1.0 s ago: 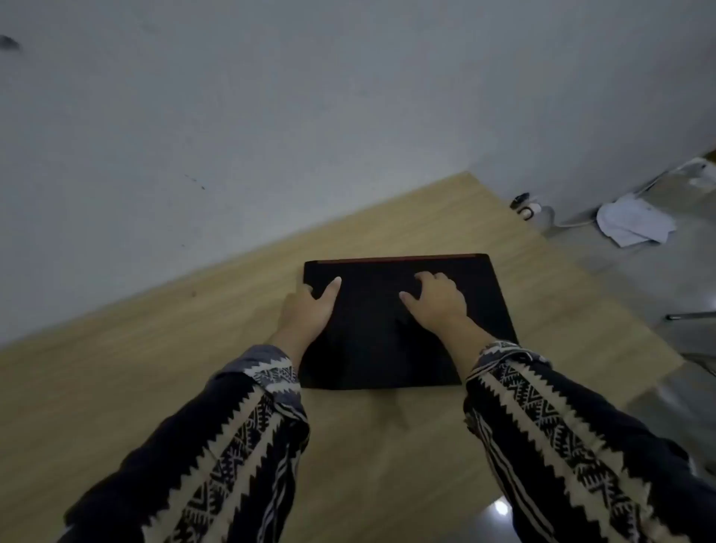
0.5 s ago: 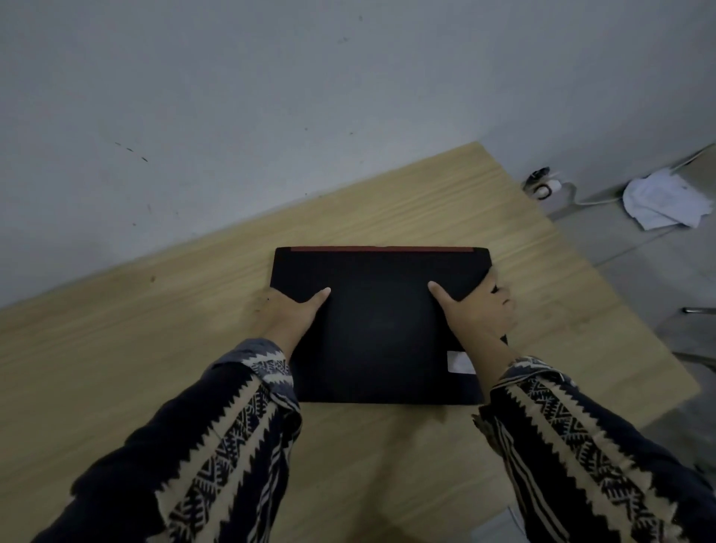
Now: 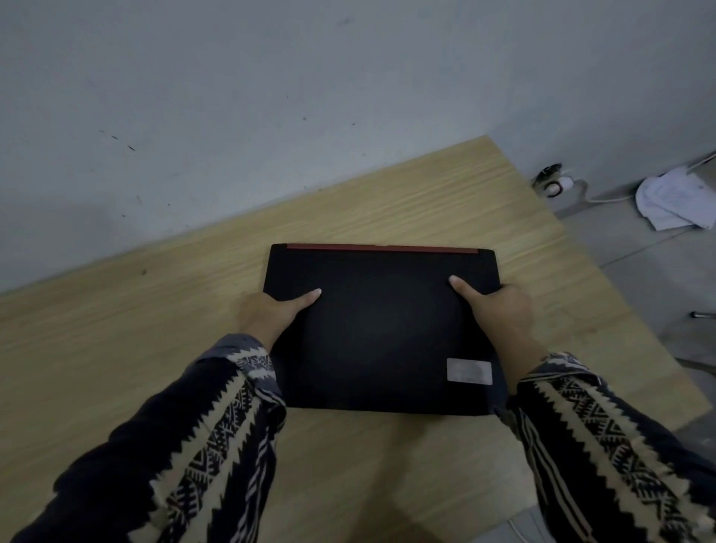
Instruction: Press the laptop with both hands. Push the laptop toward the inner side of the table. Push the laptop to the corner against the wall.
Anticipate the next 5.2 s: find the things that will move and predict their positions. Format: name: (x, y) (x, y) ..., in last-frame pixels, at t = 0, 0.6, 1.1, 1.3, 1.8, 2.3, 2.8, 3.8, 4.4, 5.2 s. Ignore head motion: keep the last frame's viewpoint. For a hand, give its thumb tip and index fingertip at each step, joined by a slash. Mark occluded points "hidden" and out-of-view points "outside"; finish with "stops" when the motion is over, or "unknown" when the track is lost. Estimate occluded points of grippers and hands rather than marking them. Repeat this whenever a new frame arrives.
black laptop with red trim: (381, 326) (378, 327) (368, 331) (352, 336) (278, 337) (83, 394) outside outside outside outside
left hand: (324, 292)/(295, 309) (314, 286)/(289, 304) (281, 299)/(269, 312) (249, 304)/(250, 325) (116, 335)/(147, 363) outside outside outside outside outside
right hand: (451, 276)/(480, 301) (445, 291)/(471, 290) (471, 304)/(470, 315) (464, 294)/(457, 303) (404, 273)/(399, 300) (223, 305)/(233, 321) (114, 312)/(152, 324) (106, 299)/(111, 331) (109, 311)/(132, 341) (107, 319)/(112, 345)

